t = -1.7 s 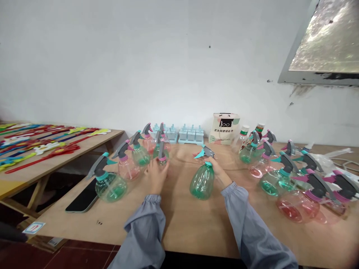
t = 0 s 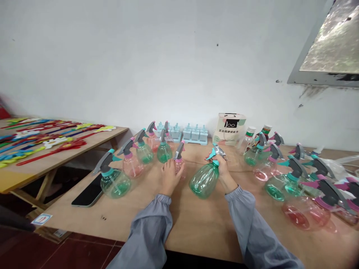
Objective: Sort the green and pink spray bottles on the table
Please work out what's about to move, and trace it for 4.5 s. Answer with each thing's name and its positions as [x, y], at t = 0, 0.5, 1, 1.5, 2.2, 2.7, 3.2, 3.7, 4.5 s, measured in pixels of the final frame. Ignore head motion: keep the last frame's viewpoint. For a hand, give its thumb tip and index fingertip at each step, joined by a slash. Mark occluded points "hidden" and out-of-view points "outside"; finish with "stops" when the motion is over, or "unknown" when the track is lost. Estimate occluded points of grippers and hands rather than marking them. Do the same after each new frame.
green spray bottle: [205, 177] [219, 165] [229, 159] [240, 153] stops
pink spray bottle: [179, 164] [179, 163] [179, 163] [180, 164] [204, 175] [209, 178] [213, 180] [211, 179] [211, 172]
green spray bottle: [164, 150] [164, 150] [164, 150] [164, 150] [164, 150] [165, 149] [184, 163] stops
left hand: [181, 164]/[177, 163] [181, 164]/[177, 163] [182, 164]/[177, 163] [182, 165]/[178, 163] [196, 175]/[189, 159] [173, 153]/[161, 145] [187, 170]/[175, 160] stops
right hand: [211, 155]/[210, 154] [219, 149]/[219, 150] [222, 158]/[237, 155] [232, 154]/[248, 153] [198, 164]/[201, 153] [208, 157]/[204, 153] [215, 153]/[209, 156] [214, 156]/[208, 158] [218, 151]/[215, 152]

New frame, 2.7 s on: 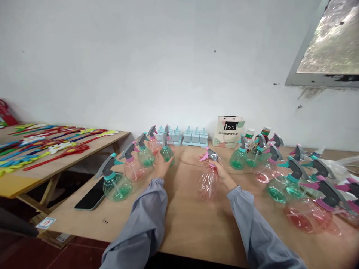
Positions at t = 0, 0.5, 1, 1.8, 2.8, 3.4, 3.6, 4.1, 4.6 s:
pink spray bottle: [209, 180] [213, 183] [211, 181] [211, 174] [248, 168] stops
green spray bottle: [166, 152] [184, 166] [185, 166] [185, 166] [185, 166] [191, 170] [202, 177] [208, 180] [211, 188]
pink spray bottle: [168, 139] [168, 139] [168, 139] [168, 139] [168, 139] [168, 139] [168, 139] [167, 143] [175, 160]
left hand: [173, 156]/[161, 149] [188, 173]/[176, 163] [189, 173]/[178, 163] [189, 173]/[179, 163] [189, 173]/[179, 162] [196, 178]/[187, 165] [206, 190]/[198, 171] [175, 142]/[171, 136] [180, 164]/[180, 159]
right hand: [207, 160]/[204, 155] [215, 155]/[209, 159] [213, 158]/[208, 160] [217, 153]/[215, 154] [249, 153]/[251, 153] [226, 172]/[234, 161] [196, 171]/[207, 157] [206, 167]/[206, 159] [212, 167]/[205, 159]

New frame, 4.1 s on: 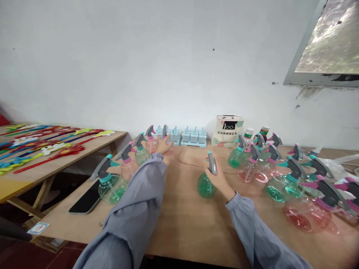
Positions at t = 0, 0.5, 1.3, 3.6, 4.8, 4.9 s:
green spray bottle: [207, 181] [210, 189] [209, 188] [259, 186] stops
pink spray bottle: [165, 143] [173, 161] [175, 167] [182, 170] [208, 186] [211, 187]
green spray bottle: [111, 185] [111, 185] [111, 185] [111, 185] [121, 187] [140, 188]
left hand: [173, 142]/[170, 136] [179, 165]/[179, 159] [182, 173]/[181, 165] [191, 178]/[191, 168] [127, 190]/[115, 184] [144, 192]/[134, 180]
right hand: [205, 167]/[205, 159] [211, 167]/[204, 159] [210, 165]/[208, 162] [246, 190]/[248, 184] [205, 171]/[206, 166] [209, 170]/[209, 168]

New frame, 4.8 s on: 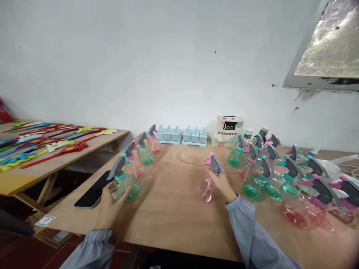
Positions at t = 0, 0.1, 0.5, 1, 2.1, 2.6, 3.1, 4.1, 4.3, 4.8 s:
pink spray bottle: [208, 183] [211, 184] [209, 190] [208, 191] [222, 199] [246, 203] [271, 207] stops
green spray bottle: [125, 184] [142, 185] [183, 165] [184, 165] [186, 168] [187, 168] [189, 170] [203, 189] [206, 193] [201, 192]
pink spray bottle: [134, 162] [134, 162] [134, 162] [134, 162] [134, 162] [134, 162] [134, 162] [140, 165] [164, 164] [178, 166]
left hand: [130, 186]/[119, 180] [146, 188]/[137, 177] [187, 170]/[178, 161] [187, 170]/[177, 161] [189, 172]/[180, 162] [190, 172]/[182, 161] [193, 177]/[185, 166] [150, 164]/[136, 162] [171, 167]/[160, 162] [184, 174]/[176, 162]
right hand: [205, 169]/[207, 165] [209, 168]/[210, 166] [215, 162]/[209, 165] [211, 165]/[208, 168] [226, 178]/[224, 180] unknown

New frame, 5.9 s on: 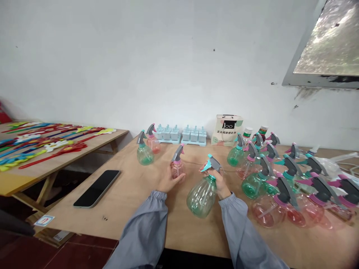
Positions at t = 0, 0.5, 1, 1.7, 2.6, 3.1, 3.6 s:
green spray bottle: [203, 192] [201, 189] [204, 181] [216, 163] [220, 150] stops
pink spray bottle: [178, 166] [178, 166] [179, 166] [179, 166] [182, 167] [198, 173] [207, 182]
green spray bottle: [145, 152] [145, 152] [145, 152] [145, 152] [145, 152] [143, 150] [166, 163]
left hand: [183, 173]/[176, 160] [184, 174]/[176, 160] [184, 174]/[177, 161] [184, 174]/[177, 160] [183, 174]/[179, 160] [153, 151]/[137, 147] [172, 165]/[161, 160]
right hand: [207, 170]/[204, 162] [209, 164]/[207, 162] [212, 160]/[209, 161] [208, 166]/[222, 159] [199, 157]/[207, 146] [196, 161]/[198, 154] [207, 164]/[201, 157]

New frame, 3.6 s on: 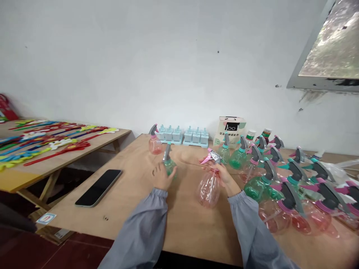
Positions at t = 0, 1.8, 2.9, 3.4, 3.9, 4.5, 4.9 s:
pink spray bottle: [209, 184] hidden [231, 165] stops
green spray bottle: [168, 164] [178, 167] [177, 167] [200, 180] [201, 181] [206, 190] [205, 188]
pink spray bottle: [155, 142] [155, 142] [155, 142] [155, 142] [156, 141] [175, 172] [176, 172]
left hand: [174, 166]/[162, 161] [182, 170]/[172, 164] [183, 171]/[173, 163] [189, 174]/[187, 167] [162, 139]/[158, 137] [181, 170]/[174, 166] [181, 170]/[175, 166]

